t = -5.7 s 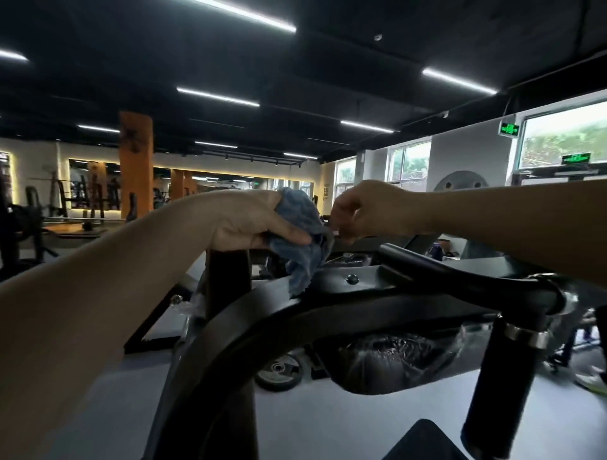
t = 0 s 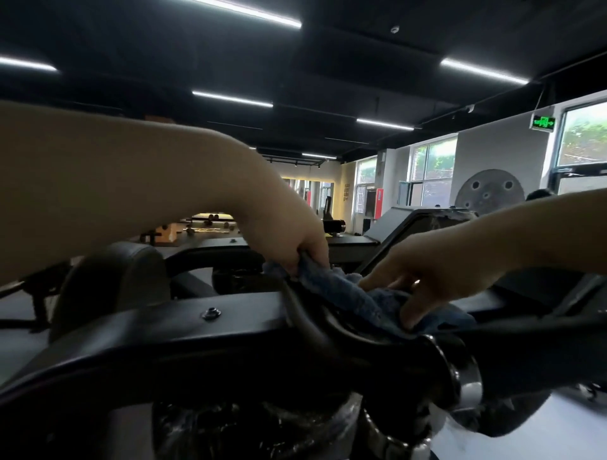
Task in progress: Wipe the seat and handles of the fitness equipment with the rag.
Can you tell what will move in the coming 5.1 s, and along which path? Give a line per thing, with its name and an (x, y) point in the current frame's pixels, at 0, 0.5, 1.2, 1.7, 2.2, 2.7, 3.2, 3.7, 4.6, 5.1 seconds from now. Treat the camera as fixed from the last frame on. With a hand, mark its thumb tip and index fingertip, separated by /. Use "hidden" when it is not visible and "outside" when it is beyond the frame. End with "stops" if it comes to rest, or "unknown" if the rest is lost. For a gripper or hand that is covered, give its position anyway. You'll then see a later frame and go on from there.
blue patterned cleaning rag: (365, 298) (281, 278) (285, 273) (281, 274) (314, 343) (286, 343) (331, 367) (458, 381) (459, 379) (474, 380)
right hand: (398, 344)/(344, 311) (308, 272)/(292, 284) (312, 275)/(284, 287) (294, 281)/(280, 293) (331, 360)/(283, 312) (288, 374)/(264, 306) (354, 404)/(305, 316) (501, 397)/(439, 317) (459, 390)/(422, 282) (473, 395)/(428, 301)

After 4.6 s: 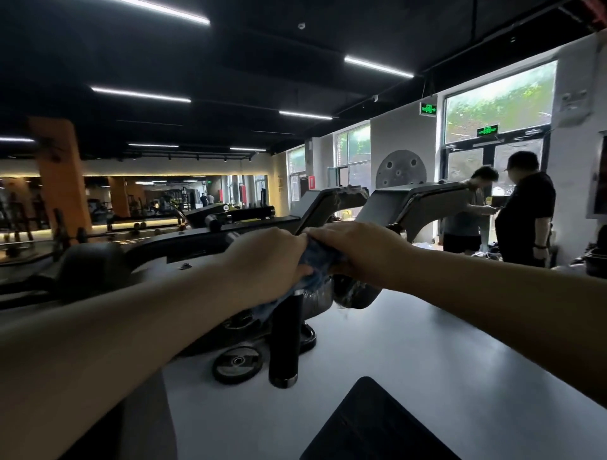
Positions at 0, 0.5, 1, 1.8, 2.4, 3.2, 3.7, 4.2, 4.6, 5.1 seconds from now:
blue patterned cleaning rag: (318, 262) (325, 262) (339, 256) (389, 245) (390, 251) (387, 262) (384, 249) (372, 244) (353, 247) (303, 279)
left hand: (318, 259)/(313, 230) (321, 256)/(311, 238) (334, 249)/(324, 236) (391, 238)/(384, 229) (386, 254)/(395, 216) (380, 225)/(383, 225) (406, 236)/(382, 221) (367, 245)/(362, 232) (342, 254)/(330, 251) (296, 305)/(286, 312)
right hand: (320, 268)/(300, 224) (327, 269)/(306, 233) (345, 262)/(323, 240) (398, 246)/(391, 216) (391, 255)/(387, 230) (383, 270)/(375, 270) (410, 245)/(365, 232) (347, 256)/(339, 240) (321, 263)/(302, 255) (298, 303)/(287, 297)

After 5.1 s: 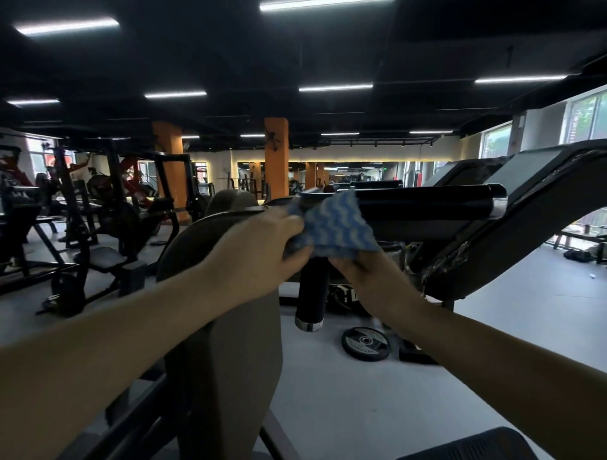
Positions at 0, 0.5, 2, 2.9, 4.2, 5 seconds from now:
blue patterned cleaning rag: (334, 227) (327, 239) (323, 241) (317, 267) (316, 341) (341, 374)
left hand: (313, 247)/(298, 249) (302, 222)/(302, 218) (304, 224)/(320, 226) (295, 245)/(305, 240) (311, 334)/(310, 324) (321, 358)/(323, 354)
right hand: (327, 251)/(321, 244) (341, 223)/(341, 226) (324, 224)/(317, 223) (324, 259)/(314, 268) (314, 337)/(313, 329) (362, 364)/(348, 361)

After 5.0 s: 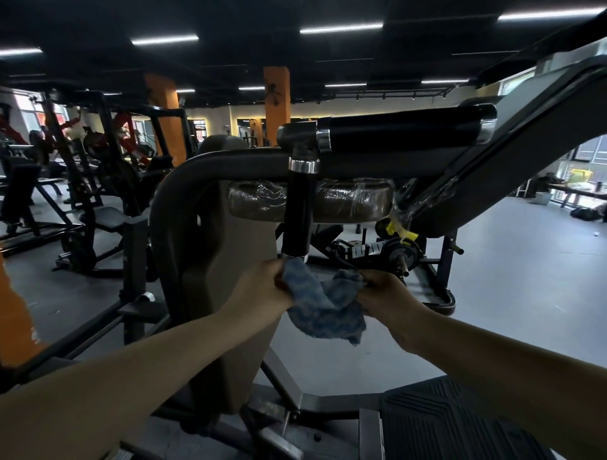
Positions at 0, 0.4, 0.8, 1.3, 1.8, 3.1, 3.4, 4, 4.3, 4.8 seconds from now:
blue patterned cleaning rag: (324, 302) (377, 247) (422, 189) (365, 177) (381, 183) (375, 223) (388, 214) (382, 166) (413, 175) (346, 177)
left hand: (305, 287)/(307, 283) (361, 221)/(375, 216) (337, 174)/(373, 109) (335, 149)/(359, 96) (327, 138)/(357, 89) (369, 214)/(379, 167) (361, 201)/(387, 181) (324, 194)/(304, 180) (320, 191)/(307, 186) (322, 191)/(305, 174)
right hand: (345, 294)/(332, 291) (356, 269)/(363, 224) (429, 208)/(457, 156) (352, 195)/(340, 142) (380, 179)/(399, 131) (369, 208)/(383, 186) (401, 209)/(394, 174) (400, 185)/(386, 138) (424, 194)/(417, 154) (324, 193)/(321, 183)

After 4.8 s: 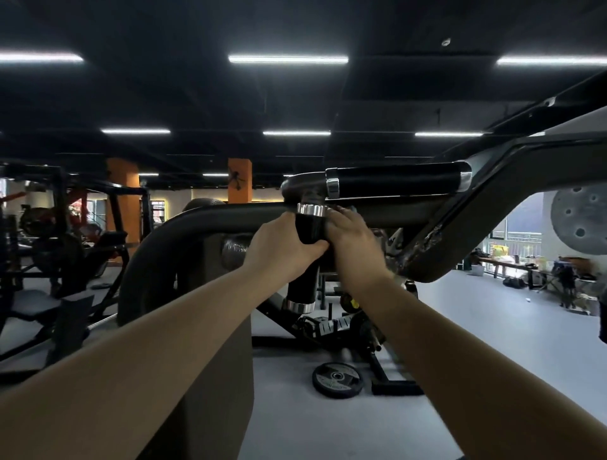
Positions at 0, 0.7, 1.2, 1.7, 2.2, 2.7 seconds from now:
blue patterned cleaning rag: (346, 226) (245, 225) (288, 215) (202, 214) (182, 230) (167, 272)
left hand: (327, 237)/(308, 223) (225, 220)/(229, 214) (200, 250)/(211, 199) (179, 241)/(189, 208) (143, 239)/(155, 216) (133, 261)/(160, 242)
right hand: (325, 241)/(319, 234) (254, 251)/(252, 221) (269, 219)/(309, 216) (202, 226)/(213, 199) (190, 254)/(189, 214) (166, 288)/(163, 265)

